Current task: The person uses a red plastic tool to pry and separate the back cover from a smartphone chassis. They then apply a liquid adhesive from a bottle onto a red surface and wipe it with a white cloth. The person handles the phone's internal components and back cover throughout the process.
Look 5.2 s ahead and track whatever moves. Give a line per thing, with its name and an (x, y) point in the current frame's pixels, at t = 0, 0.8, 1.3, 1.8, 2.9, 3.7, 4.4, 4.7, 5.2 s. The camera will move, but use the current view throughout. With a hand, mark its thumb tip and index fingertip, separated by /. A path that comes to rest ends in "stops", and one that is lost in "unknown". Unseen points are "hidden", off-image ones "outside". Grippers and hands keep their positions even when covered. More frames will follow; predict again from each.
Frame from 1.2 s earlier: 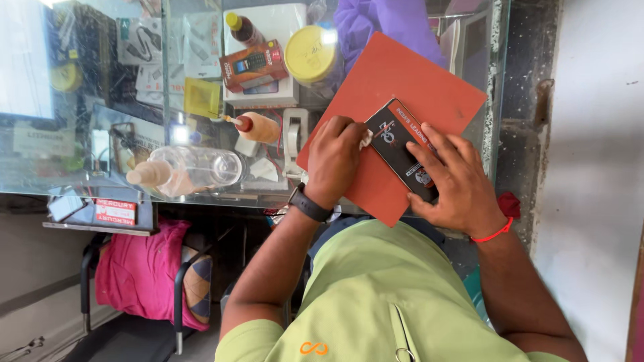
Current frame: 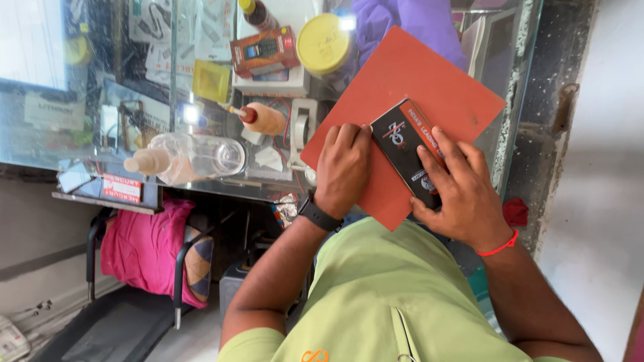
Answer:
small white cloth: (363, 131) (374, 144) (374, 133) (380, 169) hidden (399, 202) (391, 174) (388, 161) (409, 200)
left hand: (363, 145)/(367, 123) (378, 180)/(372, 140) (375, 174)/(375, 137) (387, 196)/(390, 161) (388, 181)/(397, 172) (392, 194)/(404, 185) (375, 156)/(381, 145) (383, 182)/(392, 171) (398, 211)/(411, 199)
right hand: (415, 199)/(422, 149) (403, 199)/(415, 150) (403, 198)/(417, 148) (404, 198)/(417, 148) (405, 201)/(418, 146) (403, 202)/(418, 145) (414, 219)/(430, 150) stops

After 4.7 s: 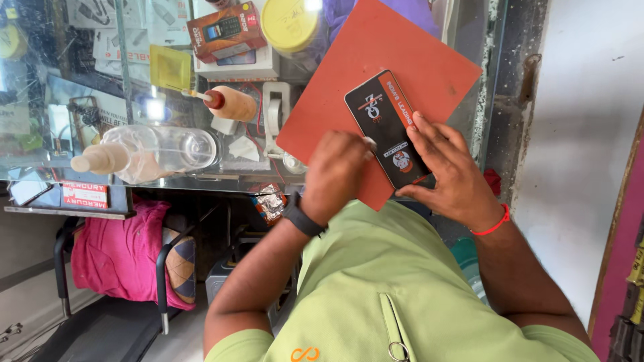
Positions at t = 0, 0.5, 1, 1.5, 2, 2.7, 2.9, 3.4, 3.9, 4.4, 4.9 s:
black smartphone with red-striped printed cover: (389, 130) (390, 130) (387, 128) (389, 130) (388, 130) (391, 133) (390, 129) (390, 147) (380, 145) stops
small white cloth: (368, 143) (393, 181) (375, 155) (391, 181) (366, 140) (398, 188) (372, 173) (305, 137) (328, 168) (330, 161) (318, 153)
left hand: (365, 165)/(373, 153) (383, 192)/(395, 179) (372, 184)/(382, 164) (385, 195)/(396, 182) (363, 173)/(375, 161) (397, 204)/(397, 198) (397, 204)/(401, 199) (301, 132)/(306, 121) (329, 180)/(334, 167) (331, 182)/(334, 161) (359, 187)/(330, 151)
right hand: (400, 197)/(411, 128) (401, 195)/(411, 125) (400, 196)/(408, 131) (401, 196)/(410, 127) (403, 201)/(409, 130) (401, 200)/(415, 124) (402, 198)/(416, 121) (403, 183)/(397, 117) (390, 177)/(382, 112) (384, 174)/(380, 111) (386, 173)/(380, 108)

